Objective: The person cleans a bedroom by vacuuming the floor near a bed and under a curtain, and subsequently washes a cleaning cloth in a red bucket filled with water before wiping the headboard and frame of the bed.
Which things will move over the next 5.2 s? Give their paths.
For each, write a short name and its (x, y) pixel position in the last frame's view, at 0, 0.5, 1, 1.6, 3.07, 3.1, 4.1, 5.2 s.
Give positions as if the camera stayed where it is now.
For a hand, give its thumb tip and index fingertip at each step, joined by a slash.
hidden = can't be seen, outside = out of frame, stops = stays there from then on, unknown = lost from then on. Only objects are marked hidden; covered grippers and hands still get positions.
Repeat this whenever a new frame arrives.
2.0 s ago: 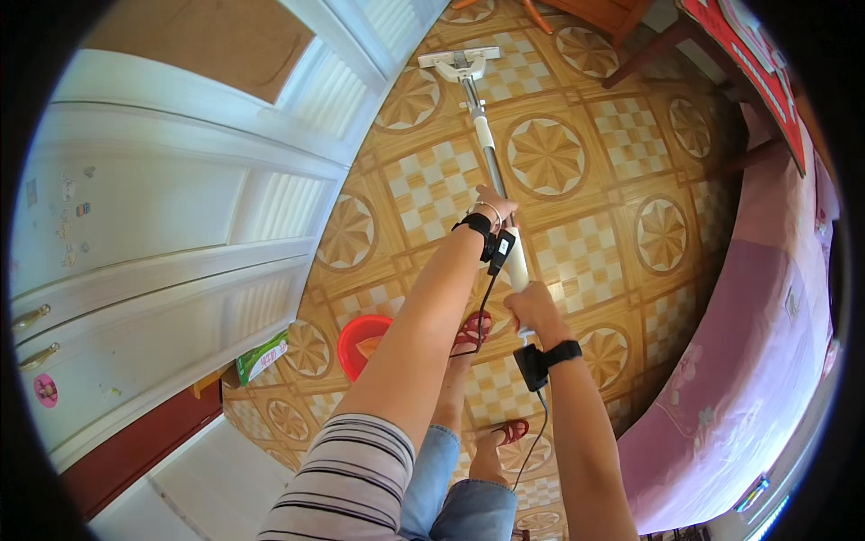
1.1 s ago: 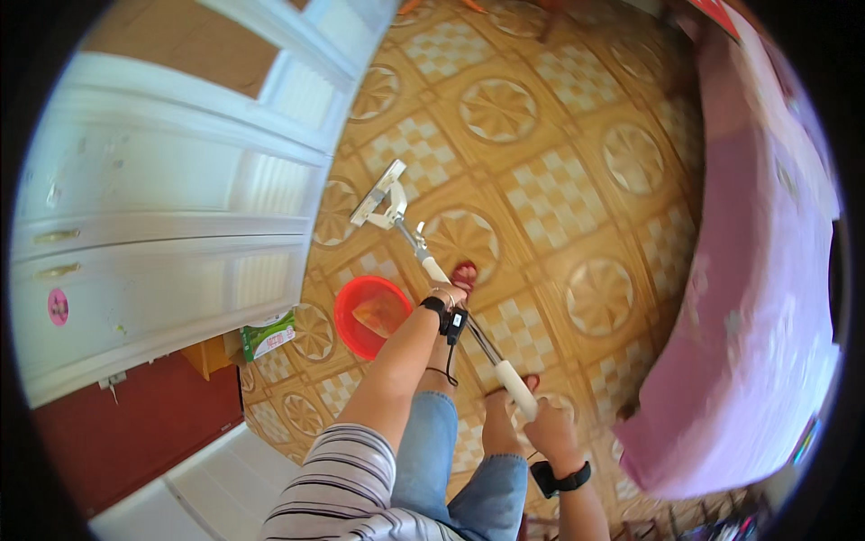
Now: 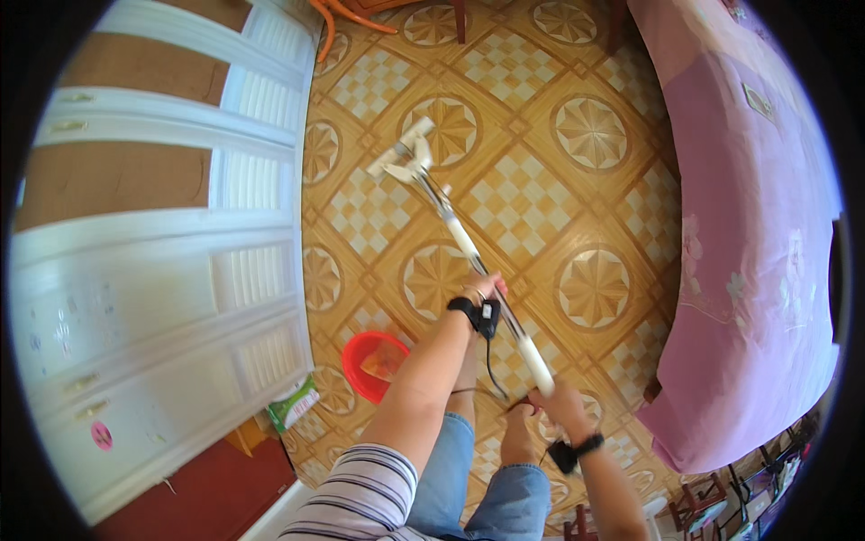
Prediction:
white and silver sponge mop: (478, 265) (438, 143) (540, 325) (532, 520) (601, 425) (594, 434) outside hidden
left hand: (496, 263)/(498, 272) (473, 168)/(470, 182) (539, 317)/(520, 315) (527, 531)/(519, 516) (583, 407)/(581, 399) (576, 416)/(574, 407) (703, 500)/(710, 487) unknown
right hand: (527, 375)/(539, 376) (488, 218)/(495, 224) (543, 481)/(552, 472) outside (525, 533)/(527, 525) outside/(519, 535) outside unknown

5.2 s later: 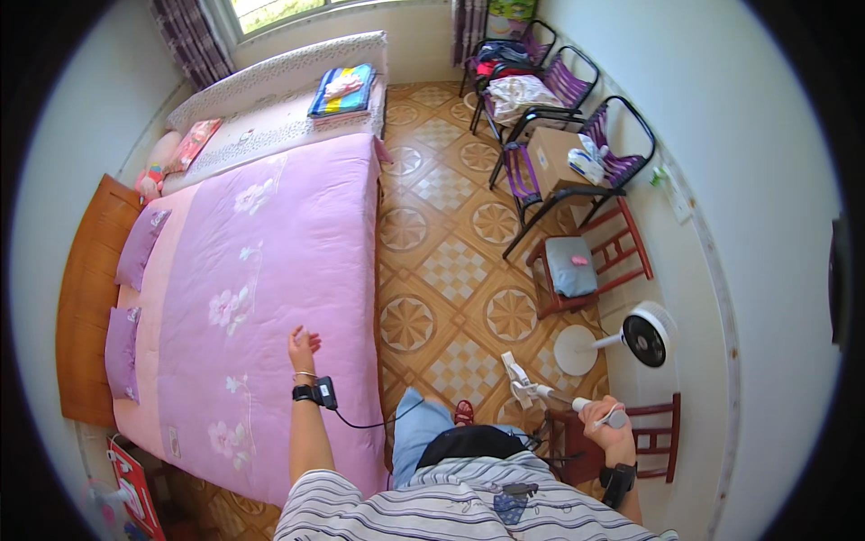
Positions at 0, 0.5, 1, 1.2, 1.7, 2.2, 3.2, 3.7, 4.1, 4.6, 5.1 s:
white and silver sponge mop: (561, 398) (520, 201) (477, 93) (469, 70) (455, 31) (429, 14) (364, 1) (327, 7) (299, 16) (269, 27) (236, 57)
left hand: (299, 326)/(296, 321) (226, 187)/(230, 187) (362, 74)/(362, 75) (375, 65)/(375, 65) (410, 17)/(410, 18) (389, 18)/(387, 21) (372, 9)/(368, 13) (328, 11)/(323, 14) (294, 17)/(291, 20) (276, 48)/(281, 47) (235, 55)/(232, 59)
right hand: (609, 390)/(599, 399) (573, 188)/(564, 197) (503, 81)/(502, 87) (491, 57)/(487, 64) (478, 22)/(473, 26) (437, 5)/(439, 7) outside (329, 2)/(331, 1) (301, 14)/(302, 12) (274, 24)/(276, 22) (248, 45)/(247, 46)

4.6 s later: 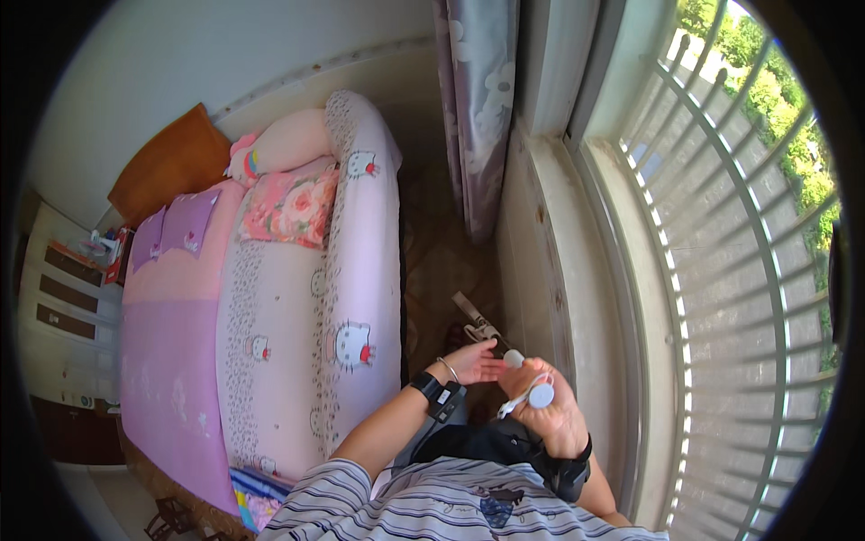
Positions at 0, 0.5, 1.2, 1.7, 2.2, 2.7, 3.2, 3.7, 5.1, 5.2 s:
white and silver sponge mop: (504, 348) (447, 201) (454, 189) (470, 222) (475, 304) (481, 364) (478, 428) (454, 305) (447, 473) (450, 477)
left hand: (497, 346)/(505, 361) (434, 200)/(431, 191) (370, 170)/(370, 164) (389, 191)/(392, 188) (448, 364)/(447, 355) (387, 460)/(385, 454) (348, 498)/(328, 484) (360, 492)/(333, 481) outside outside
right hand: (527, 368)/(533, 376) (486, 228)/(481, 228) (468, 228)/(466, 227) (475, 261)/(482, 271) (488, 363)/(494, 370) (489, 429)/(491, 441) (485, 502)/(485, 515) (459, 334)/(464, 348) (459, 532)/(465, 528) (463, 537)/(468, 533)

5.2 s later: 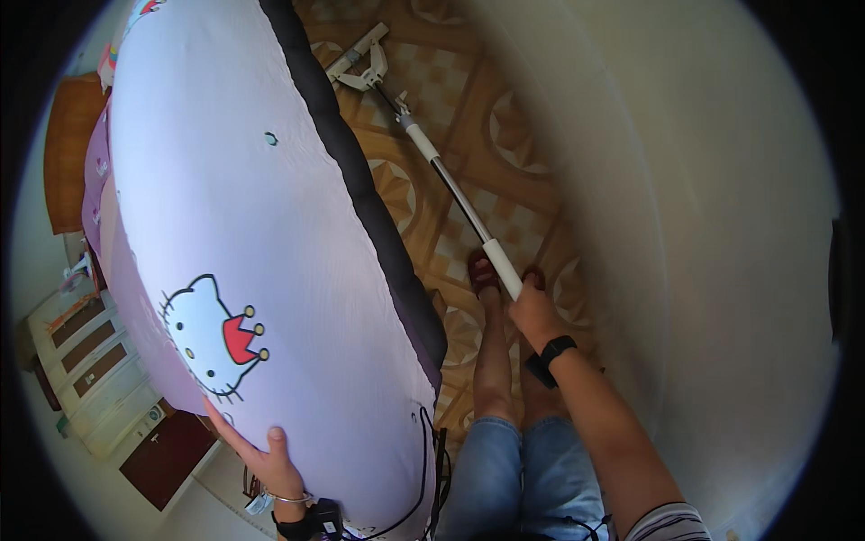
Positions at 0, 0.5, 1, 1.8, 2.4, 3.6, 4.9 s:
white and silver sponge mop: (445, 176) (437, 179) (447, 201) (512, 332) (482, 151) (503, 274) (558, 500)
left hand: (268, 427)/(204, 399) (266, 431)/(201, 400) (267, 418)/(206, 383) (257, 418)/(204, 386) (261, 416)/(204, 380) (328, 456)/(269, 432) (313, 419)/(270, 390)
right hand: (519, 300)/(526, 290) (487, 307)/(498, 306) (500, 343)/(516, 338) (523, 464)/(533, 465) (528, 297)/(534, 303) (522, 387)/(529, 383) outside

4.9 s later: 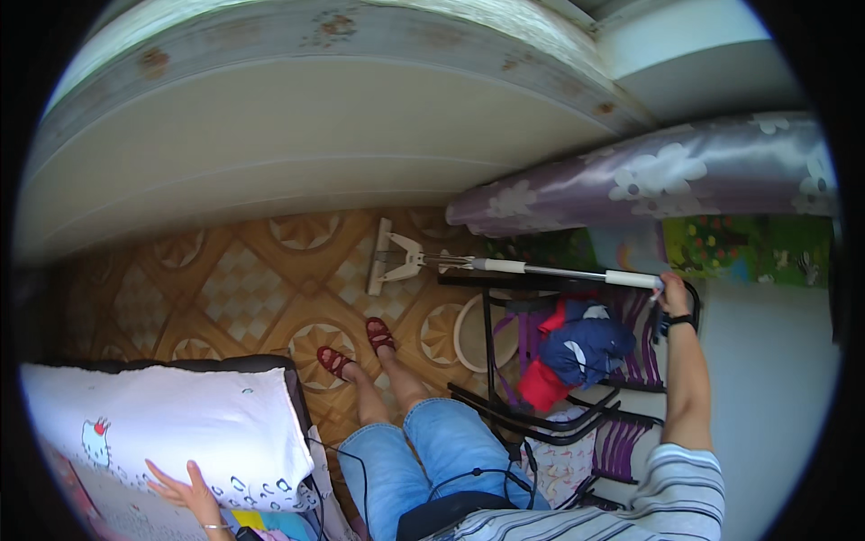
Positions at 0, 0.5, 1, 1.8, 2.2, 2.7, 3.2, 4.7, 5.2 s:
white and silver sponge mop: (520, 268) (504, 266) (483, 260) (483, 260) (483, 260) (483, 260) (483, 260) hidden hidden
left hand: (184, 467)/(145, 467) (184, 471)/(146, 472) (218, 499)/(162, 498) (210, 497)/(170, 518) (217, 512)/(186, 535) (247, 534)/outside (264, 532)/outside outside outside
right hand: (655, 269)/(658, 265) (615, 282)/(611, 285) (291, 352)/(284, 348) (254, 373)/(249, 367) (211, 372)/(206, 367) (223, 389)/(213, 385) (247, 367)/(240, 359) outside outside

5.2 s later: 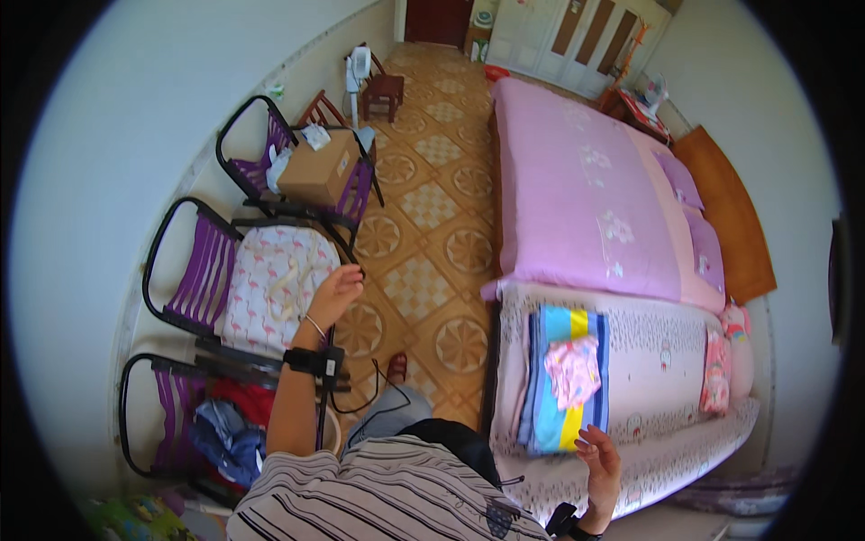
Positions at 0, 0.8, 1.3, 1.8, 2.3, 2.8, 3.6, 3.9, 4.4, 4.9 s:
left hand: (363, 293)/(362, 276) (396, 156)/(393, 151) (375, 101)/(366, 94) (443, 43)/(442, 40) (413, 44)/(409, 44) (475, 25)/(475, 25) (485, 33)/(486, 34) (494, 54)/(494, 57) (498, 83)/(497, 85) (503, 86)/(503, 88)
right hand: (590, 448)/(589, 432) (526, 157)/(526, 152) (478, 18)/(473, 11) outside outside (513, 20)/(514, 17) (520, 39)/(521, 41) (510, 58)/(509, 60) (501, 86)/(502, 88) (503, 87)/(504, 89)

